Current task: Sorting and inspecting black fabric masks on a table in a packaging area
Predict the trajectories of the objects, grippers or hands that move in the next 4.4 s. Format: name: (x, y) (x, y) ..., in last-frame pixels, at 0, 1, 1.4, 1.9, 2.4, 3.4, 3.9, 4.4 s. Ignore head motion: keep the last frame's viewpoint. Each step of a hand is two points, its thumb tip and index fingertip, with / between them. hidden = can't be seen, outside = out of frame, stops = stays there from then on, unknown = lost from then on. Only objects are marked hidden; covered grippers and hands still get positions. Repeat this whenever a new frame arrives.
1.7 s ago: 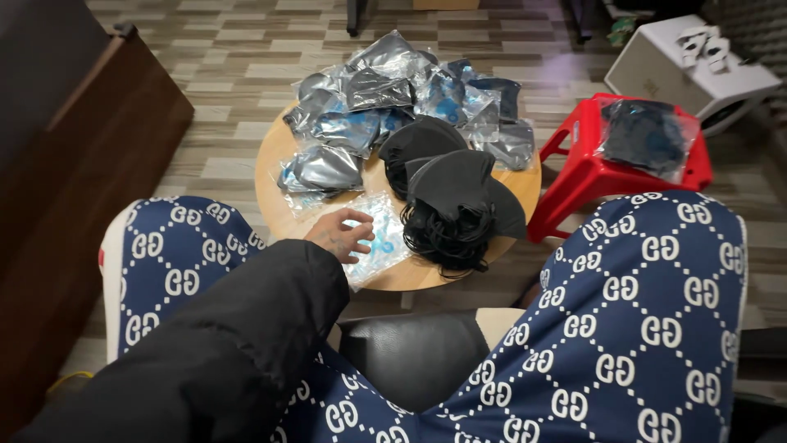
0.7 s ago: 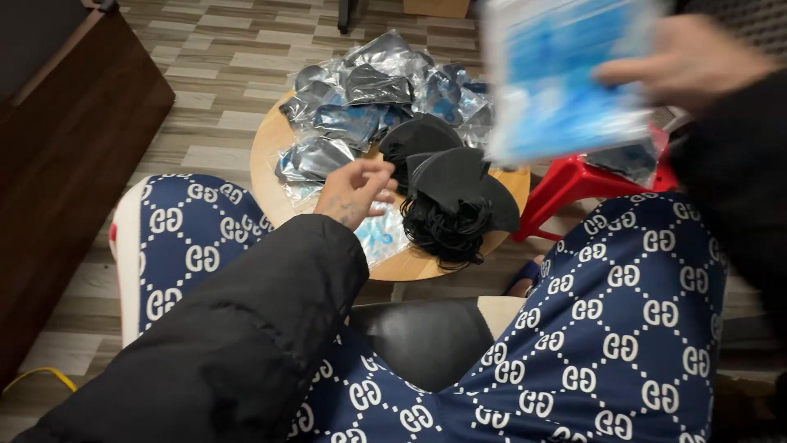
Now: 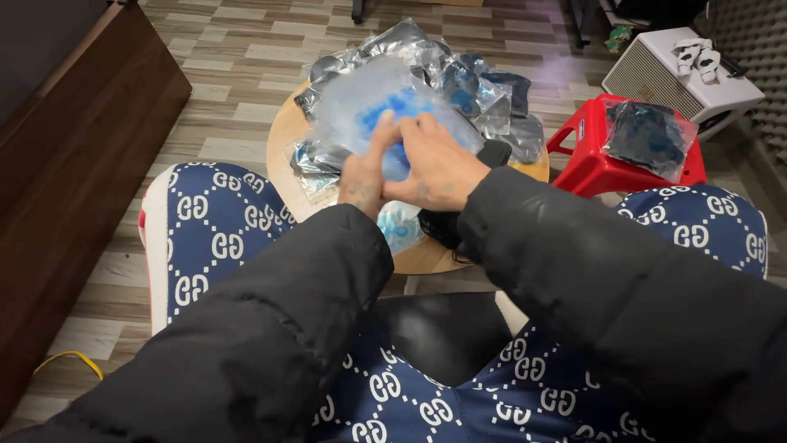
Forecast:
stack of clear plastic bags with blue print: (387, 117) (358, 196) (367, 217) (398, 246) stops
black fabric mask: (466, 168) (466, 168) (466, 168) (466, 168) (471, 160) (400, 195) (405, 197) (406, 199)
left hand: (407, 123)/(397, 160) (335, 191)/(320, 196) (339, 215)/(334, 190) (361, 191)/(311, 168) (366, 175)/(341, 148) (389, 178)/(370, 181) (399, 186)/(383, 182) (398, 188)/(377, 183)
right hand: (392, 186)/(405, 143) (493, 134)/(505, 134) (506, 150)/(512, 140) (481, 170)/(491, 129) (489, 163)/(495, 129) (485, 172)/(483, 163) (483, 179)/(493, 142) (490, 172)/(502, 135)

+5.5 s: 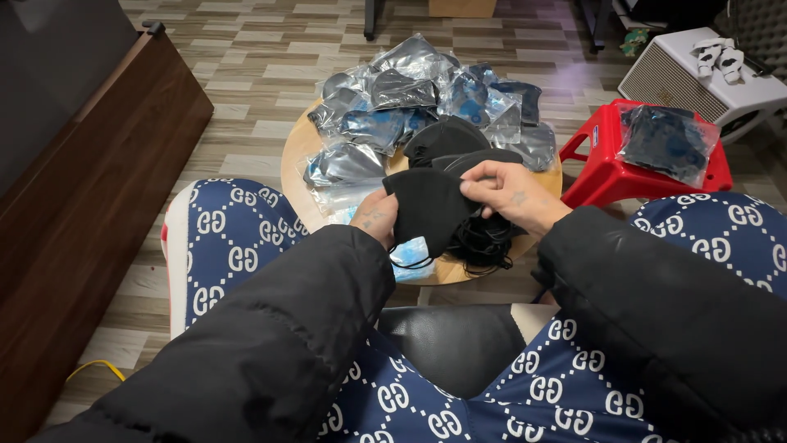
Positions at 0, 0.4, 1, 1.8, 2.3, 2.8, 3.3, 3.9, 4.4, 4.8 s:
black fabric mask: (393, 188) (429, 208) (439, 198) (438, 205) (413, 207) (417, 210) (415, 209) (388, 189) (425, 211) (433, 207)
black fabric mask: (483, 161) (483, 161) (483, 161) (483, 161) (483, 161) (483, 161) (479, 174) (427, 214) stops
left hand: (410, 172)/(410, 182) (407, 162)/(413, 186) (399, 152)/(413, 148) (431, 179)/(428, 190) (401, 189)/(388, 200) (403, 194)/(394, 203) (403, 192)/(393, 201) (406, 183)/(397, 191) (407, 168)/(412, 193) (409, 168)/(415, 181)
right hand: (465, 189)/(460, 181) (464, 186)/(469, 185) (461, 178)/(455, 189) (457, 180)/(451, 188) (488, 183)/(490, 168) (491, 186)/(500, 151) (505, 161)/(508, 153) (460, 193)/(453, 186) (457, 195)/(465, 190) (457, 187)/(454, 194)

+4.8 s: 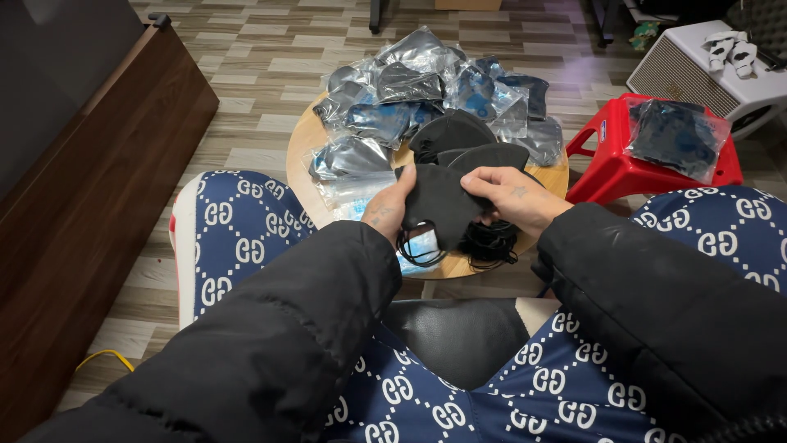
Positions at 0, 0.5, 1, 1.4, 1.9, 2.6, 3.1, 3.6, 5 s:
black fabric mask: (439, 203) (443, 197) (443, 200) (423, 201) (423, 202) (425, 202) (395, 181) (403, 183) (441, 198)
black fabric mask: (486, 156) (486, 156) (486, 156) (486, 156) (486, 156) (495, 164) (450, 186) (442, 198) hidden
left hand: (415, 164)/(421, 176) (406, 152)/(418, 148) (434, 178)/(433, 187) (407, 182)/(399, 193) (409, 183)/(397, 192) (410, 184)/(397, 193) (411, 179)/(401, 189) (427, 169)/(430, 186) (418, 154)/(431, 158)
right hand: (463, 183)/(460, 190) (463, 174)/(457, 186) (462, 174)/(456, 184) (490, 175)/(490, 166) (503, 176)/(510, 144) (520, 142)/(519, 139) (478, 168)/(476, 158) (461, 186)/(466, 182) (460, 171)/(457, 185)

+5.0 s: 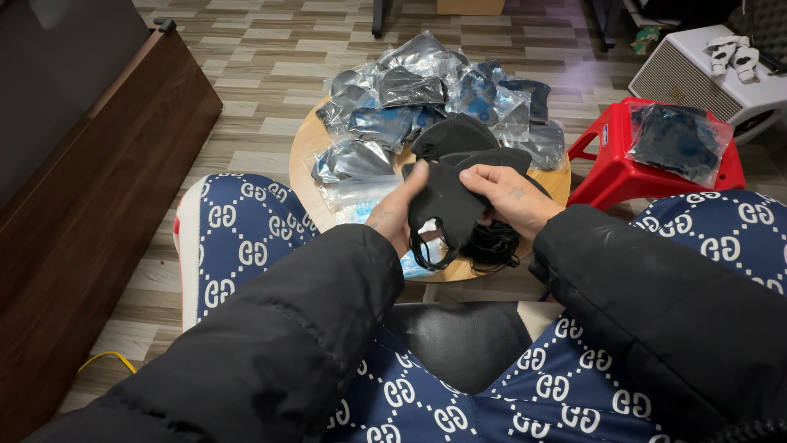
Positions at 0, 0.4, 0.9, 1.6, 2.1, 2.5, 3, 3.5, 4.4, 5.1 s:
black fabric mask: (443, 202) (426, 204) (426, 207) (427, 208) (427, 208) (419, 202) (407, 190) (437, 211) (445, 200) (434, 207)
black fabric mask: (491, 159) (491, 159) (491, 159) (491, 159) (495, 177) (497, 181) (446, 216) (446, 215) (445, 200) hidden
left hand: (420, 159)/(432, 162) (414, 186)/(409, 194) (410, 187)/(396, 192) (413, 190)/(400, 195) (413, 190)/(401, 195) (407, 183)/(395, 188) (434, 183)/(430, 188) (417, 174)/(418, 193) (406, 157)/(420, 149) (423, 191)/(417, 191)
right hand: (461, 175)/(458, 189) (466, 179)/(461, 188) (502, 181)/(508, 161) (504, 183)/(519, 148) (519, 166)/(525, 150) (521, 158)/(520, 159) (471, 201)/(476, 194) (470, 195)/(478, 189) (467, 180)/(460, 190) (474, 180)/(470, 183)

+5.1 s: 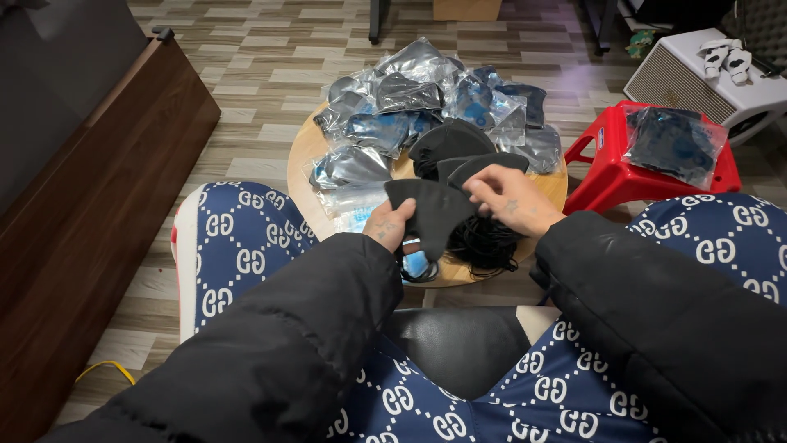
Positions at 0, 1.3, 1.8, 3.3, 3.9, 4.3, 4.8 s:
black fabric mask: (482, 165) (485, 185) (487, 189) (437, 199) hidden hidden hidden
left hand: (420, 196)/(415, 196) (411, 198)/(398, 197) (406, 193)/(394, 193) (394, 155)/(413, 151) (419, 165)/(427, 174) (409, 193)/(408, 200) (412, 191)/(404, 197)
right hand: (471, 185)/(467, 187) (508, 173)/(517, 159) (508, 165)/(504, 162) (464, 184)/(459, 194) (460, 182)/(456, 196) (470, 185)/(470, 188) (490, 189)/(498, 161)

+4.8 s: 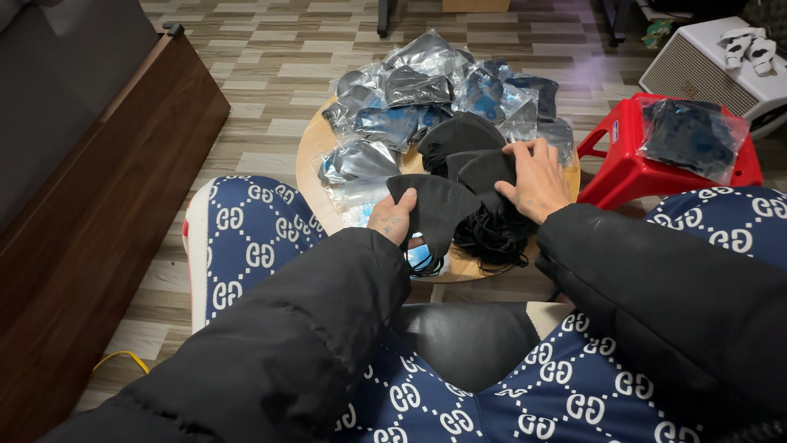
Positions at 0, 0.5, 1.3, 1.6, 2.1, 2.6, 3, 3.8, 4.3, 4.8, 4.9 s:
black fabric mask: (435, 207) (434, 207) (402, 183) (409, 188) (443, 208) (446, 196) (448, 199) (433, 206) stops
black fabric mask: (487, 176) (489, 179) (455, 205) (448, 211) (451, 210) (447, 192) hidden hidden hidden hidden hidden
left hand: (419, 186)/(411, 192) (421, 188)/(408, 192) (418, 177)/(412, 183) (431, 177)/(427, 181) (422, 173)/(424, 188) (400, 150)/(423, 147) (405, 151)/(427, 158) (415, 188)/(404, 190) stops
right hand: (499, 184)/(507, 155) (507, 175)/(519, 147) (485, 170)/(477, 165) (470, 187)/(475, 180) (470, 187)/(474, 182) (469, 174)/(465, 188) (469, 173)/(463, 184) (501, 180)/(510, 153) (502, 184)/(511, 154) (510, 167)/(521, 147) (514, 158)/(520, 147)

